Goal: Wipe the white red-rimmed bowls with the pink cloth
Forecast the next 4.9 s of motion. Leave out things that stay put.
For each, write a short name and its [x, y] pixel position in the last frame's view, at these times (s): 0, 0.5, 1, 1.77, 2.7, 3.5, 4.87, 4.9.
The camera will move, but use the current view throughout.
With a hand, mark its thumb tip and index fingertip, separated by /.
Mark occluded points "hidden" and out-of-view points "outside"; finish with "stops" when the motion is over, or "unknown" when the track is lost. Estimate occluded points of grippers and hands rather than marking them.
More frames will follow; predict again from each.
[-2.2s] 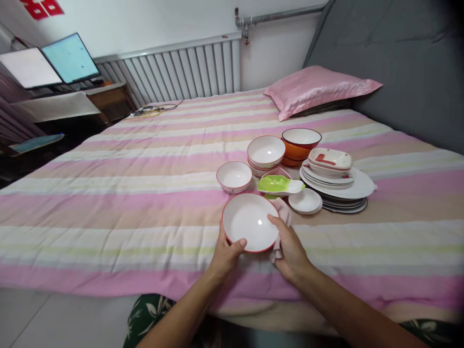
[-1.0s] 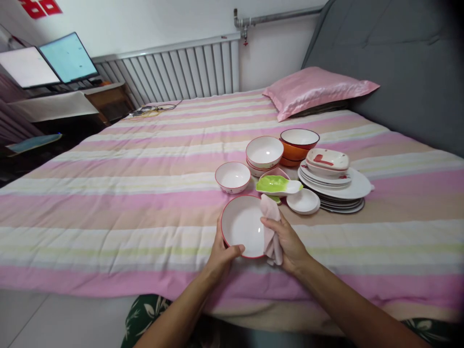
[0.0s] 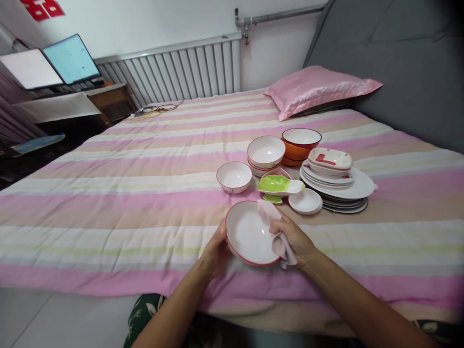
pink cloth: [276, 232] [272, 233] [275, 231] [272, 233] [279, 231] [275, 230] [274, 244] [274, 244]
left hand: [227, 226]/[240, 217] [245, 244]/[237, 215] [243, 253]/[243, 220] [245, 242]/[237, 213] [242, 248]/[243, 217] [243, 250]/[243, 213] [238, 243]/[237, 213] [238, 243]/[237, 213]
right hand: [271, 228]/[263, 207] [266, 230]/[270, 205] [269, 226]/[267, 199] [266, 223]/[274, 208] [276, 213]/[265, 204] [275, 221]/[265, 203] [274, 226]/[273, 217] [275, 226]/[273, 218]

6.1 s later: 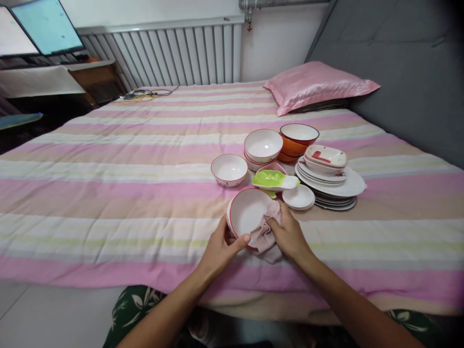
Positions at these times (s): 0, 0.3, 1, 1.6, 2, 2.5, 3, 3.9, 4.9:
white red-rimmed bowl: [252, 219] [250, 221] [249, 234] [251, 220] [250, 224] [249, 232] [251, 218] [250, 230] [248, 222]
pink cloth: [266, 233] [264, 233] [266, 239] [265, 237] [264, 240] [266, 243] [263, 241] [263, 246] [261, 245]
left hand: [250, 233]/[241, 211] [247, 236]/[237, 207] [239, 235]/[243, 213] [250, 246]/[236, 204] [250, 245]/[233, 205] [243, 247]/[239, 208] [256, 253]/[235, 203] [245, 245]/[236, 205] [248, 237]/[231, 205]
right hand: [268, 216]/[268, 203] [268, 218]/[270, 201] [267, 223]/[263, 208] [268, 219]/[268, 206] [266, 221]/[267, 206] [268, 223]/[264, 206] [265, 219]/[267, 213] [267, 223]/[267, 209] [262, 225]/[266, 216]

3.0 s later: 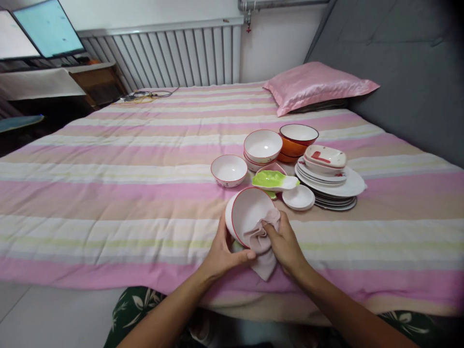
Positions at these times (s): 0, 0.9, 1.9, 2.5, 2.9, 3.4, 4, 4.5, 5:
white red-rimmed bowl: [251, 218] [249, 230] [247, 223] [249, 237] [251, 225] [247, 222] [252, 230] [251, 237] [250, 229]
left hand: [255, 254]/[235, 204] [244, 246]/[236, 206] [247, 238]/[231, 205] [244, 245]/[239, 210] [242, 252]/[234, 204] [250, 245]/[230, 204] [255, 260]/[236, 208] [249, 264]/[241, 208] [254, 251]/[231, 205]
right hand: [265, 220]/[267, 213] [267, 224]/[266, 209] [262, 225]/[265, 216] [267, 227]/[263, 212] [266, 224]/[266, 213] [266, 235]/[258, 209] [261, 223]/[266, 208] [267, 224]/[268, 201] [266, 220]/[266, 206]

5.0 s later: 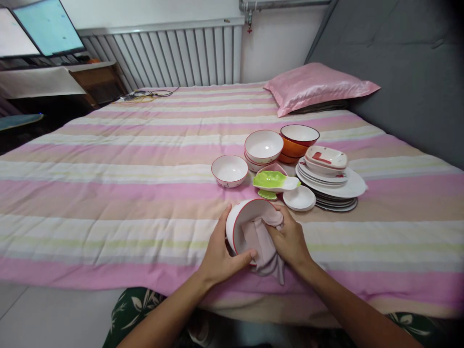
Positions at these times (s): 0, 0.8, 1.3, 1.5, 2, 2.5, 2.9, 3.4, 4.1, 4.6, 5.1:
white red-rimmed bowl: [251, 230] [243, 222] [256, 238] [254, 239] [253, 240] [255, 244] [256, 241] [255, 241] [251, 246] [250, 244] [217, 219]
pink cloth: [264, 244] [286, 217] [268, 200] [259, 210] [249, 225] [242, 228] [249, 220] [268, 226] [267, 231] [268, 232] [213, 207]
left hand: [254, 252]/[232, 205] [230, 236]/[231, 211] [243, 256]/[244, 211] [243, 257]/[244, 211] [245, 258]/[244, 210] [246, 259]/[247, 220] [247, 258]/[246, 214] [243, 259]/[246, 215] [245, 270]/[242, 219] [248, 267]/[236, 216] [223, 220]/[216, 183]
right hand: [267, 221]/[267, 207] [298, 190]/[288, 189] [271, 194]/[275, 182] [255, 210]/[262, 184] [255, 216]/[245, 209] [246, 218]/[226, 223] [254, 216]/[231, 213] [261, 218]/[245, 206] [258, 217]/[258, 209] [264, 222]/[256, 209] [214, 203]/[204, 200]

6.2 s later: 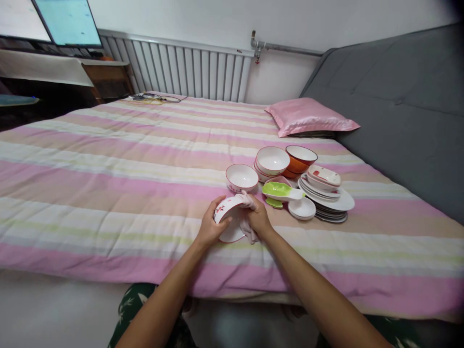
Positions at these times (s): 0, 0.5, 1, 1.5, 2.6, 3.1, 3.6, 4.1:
pink cloth: [247, 213] [246, 206] [227, 215] [240, 204] [232, 209] [235, 207] [249, 208] [246, 201]
left hand: [233, 217]/[226, 197] [230, 224]/[225, 197] [237, 226]/[230, 198] [236, 223]/[230, 201] [231, 227]/[225, 197] [233, 225]/[228, 200] [233, 225]/[228, 200] [230, 227]/[223, 197]
right hand: [245, 209]/[237, 195] [248, 206]/[237, 191] [232, 211]/[223, 206] [247, 207]/[234, 196] [240, 204]/[230, 200] [243, 207]/[229, 198] [249, 211]/[241, 198] [253, 205]/[240, 192]

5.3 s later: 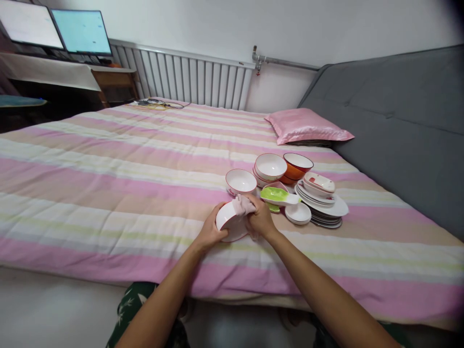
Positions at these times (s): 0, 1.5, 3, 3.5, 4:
white red-rimmed bowl: [233, 219] [232, 219] [208, 200] [197, 178] [199, 179]
pink cloth: [244, 207] [243, 206] [267, 221] stops
left hand: [228, 231]/[227, 203] [226, 230]/[227, 204] [200, 199]/[201, 196] [191, 170]/[190, 176] [190, 174]/[186, 185]
right hand: [249, 212]/[238, 199] [246, 210]/[235, 198] [268, 222]/[267, 214] stops

